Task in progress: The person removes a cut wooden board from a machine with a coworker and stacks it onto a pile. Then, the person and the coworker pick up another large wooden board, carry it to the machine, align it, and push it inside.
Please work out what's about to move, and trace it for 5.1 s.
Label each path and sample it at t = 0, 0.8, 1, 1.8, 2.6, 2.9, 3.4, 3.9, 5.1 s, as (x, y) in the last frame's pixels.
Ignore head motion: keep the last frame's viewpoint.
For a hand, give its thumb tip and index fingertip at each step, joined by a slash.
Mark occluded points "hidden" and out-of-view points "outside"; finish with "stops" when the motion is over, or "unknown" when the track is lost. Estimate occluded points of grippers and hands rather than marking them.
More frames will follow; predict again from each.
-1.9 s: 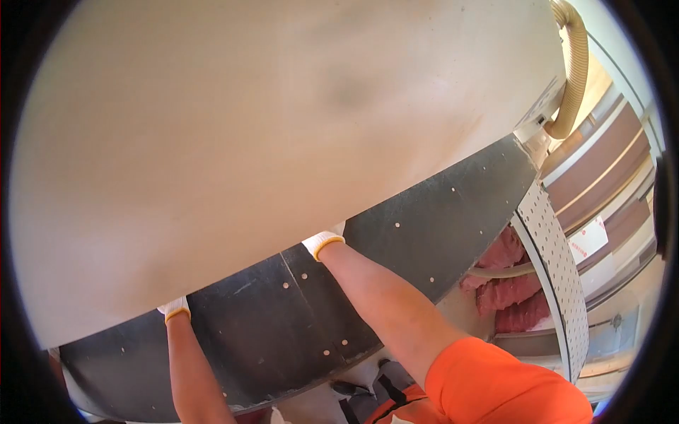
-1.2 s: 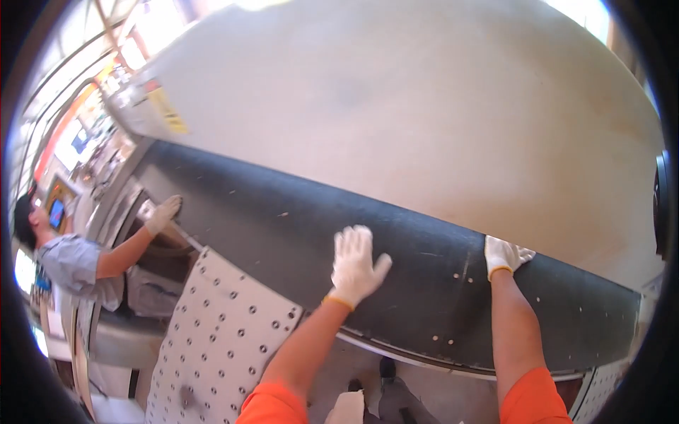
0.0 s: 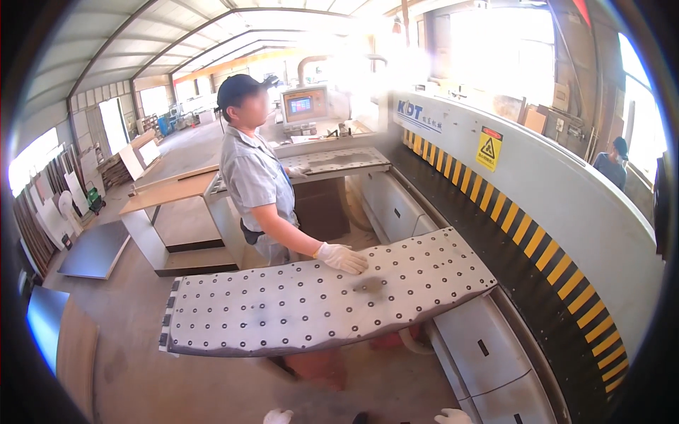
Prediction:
left hand: (293, 409)/(291, 412) outside outside outside outside outside outside outside outside
right hand: (437, 417)/(442, 410) outside outside outside outside outside outside outside outside

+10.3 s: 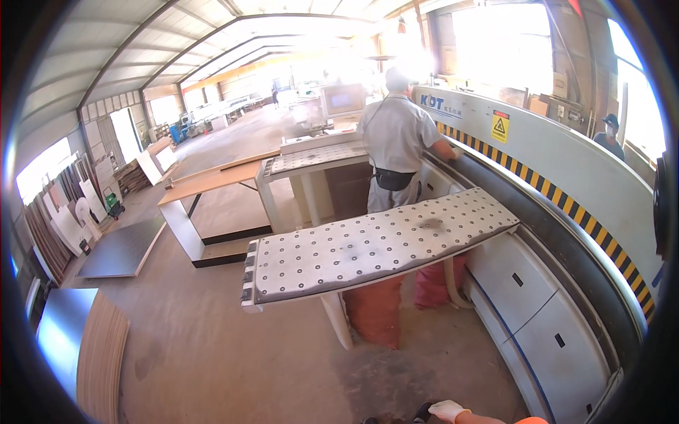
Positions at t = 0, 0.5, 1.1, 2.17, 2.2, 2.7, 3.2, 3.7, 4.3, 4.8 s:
large dark board with yellow TRX print: (552, 215) (552, 215) (552, 215) (552, 215) (552, 215) (552, 215) (552, 215) (563, 238) (538, 234) (512, 248)
left hand: outside outside (368, 423)/outside (452, 423)/(449, 422) (455, 421)/(452, 420) (465, 414)/(461, 414) (460, 417)/(456, 420) (459, 418)/(459, 415) (507, 281)/(503, 288) (477, 311)/(467, 319)
right hand: (429, 409)/(428, 412) (439, 411)/(438, 412) (524, 379)/(524, 375) (594, 298)/(597, 290) (594, 298)/(597, 292) (591, 313)/(598, 297) (589, 317)/(597, 302) (588, 327)/(595, 315) (574, 375)/(563, 375) (545, 422)/outside

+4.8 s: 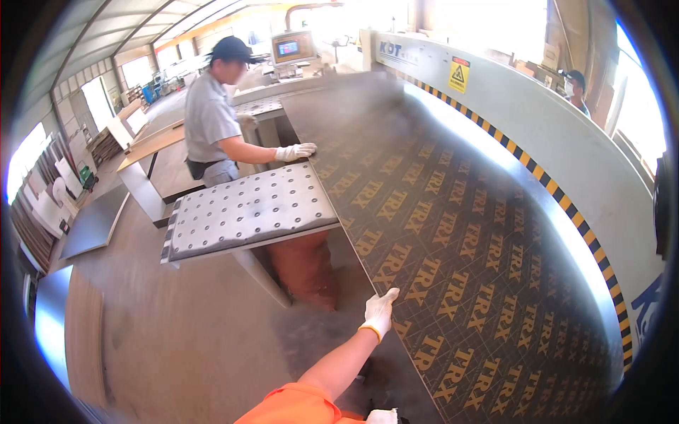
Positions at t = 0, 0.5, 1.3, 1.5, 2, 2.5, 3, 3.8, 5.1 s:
large dark board with yellow TRX print: (456, 217) (299, 345) (155, 414) (256, 396) (158, 409) (166, 361) (251, 326) (459, 315) outside
left hand: (396, 290)/(388, 296) (340, 330)/(338, 334) (306, 405)/(303, 396) (272, 355)/(266, 342) (259, 384)/(262, 380) (267, 383)/(270, 383) (266, 385)/(265, 388) (266, 390)/(258, 382) outside/(385, 420)
right hand: outside outside outside outside outside outside outside outside (520, 414)/(536, 403)

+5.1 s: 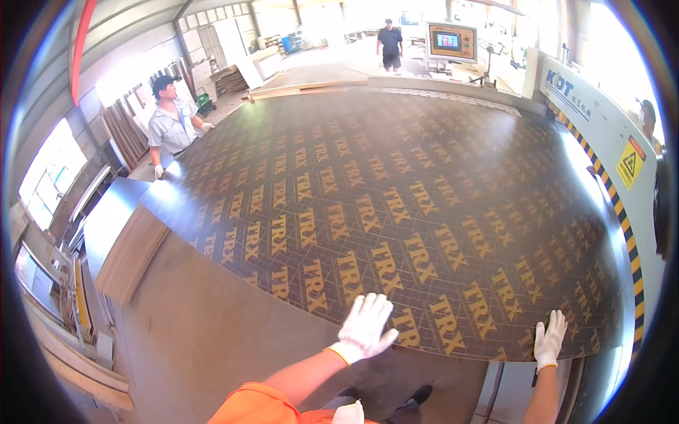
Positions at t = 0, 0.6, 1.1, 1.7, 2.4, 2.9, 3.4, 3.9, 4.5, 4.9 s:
large dark board with yellow TRX print: (361, 191) (447, 198) (472, 185) (452, 189) (468, 188) (504, 204) (517, 218) (524, 231) (533, 226) (542, 232)
long thin white stick: hidden hidden hidden hidden hidden hidden hidden hidden (608, 235) (586, 240)
left hand: (393, 331)/(387, 303) (386, 332)/(381, 305) (397, 316)/(385, 289) (399, 312)/(387, 287) (477, 360)/(481, 332) (483, 356)/(488, 323) (481, 357)/(487, 323) (478, 354)/(486, 320) stops
right hand: (540, 327)/(554, 314) (535, 323)/(552, 309) (532, 325)/(550, 311) (541, 329)/(554, 313) (543, 326)/(551, 314) (587, 304)/(595, 289) unknown

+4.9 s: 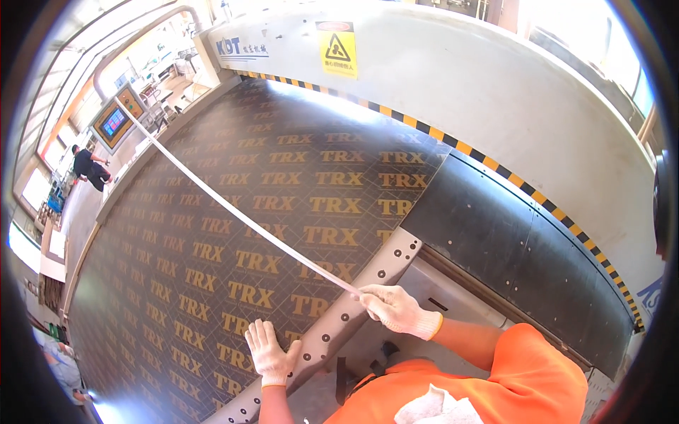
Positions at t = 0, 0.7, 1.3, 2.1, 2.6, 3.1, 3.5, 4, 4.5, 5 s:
large dark board with yellow TRX print: (228, 223) (144, 334) (157, 287) (153, 294) (151, 297) (152, 294) (153, 292) (154, 292) (191, 270) (200, 263)
long thin white stick: (228, 206) (212, 221) (162, 196) (136, 203) (135, 204) (136, 203) (135, 196) (139, 191) (203, 91) (336, 3)
right hand: (362, 297)/(352, 300) (353, 253)/(347, 258) (229, 216)/(229, 212) (184, 215)/(182, 211) (180, 217)/(178, 214) (179, 216)/(178, 213) (180, 211)/(178, 207) (182, 206)/(179, 202) (256, 88)/(253, 87) outside

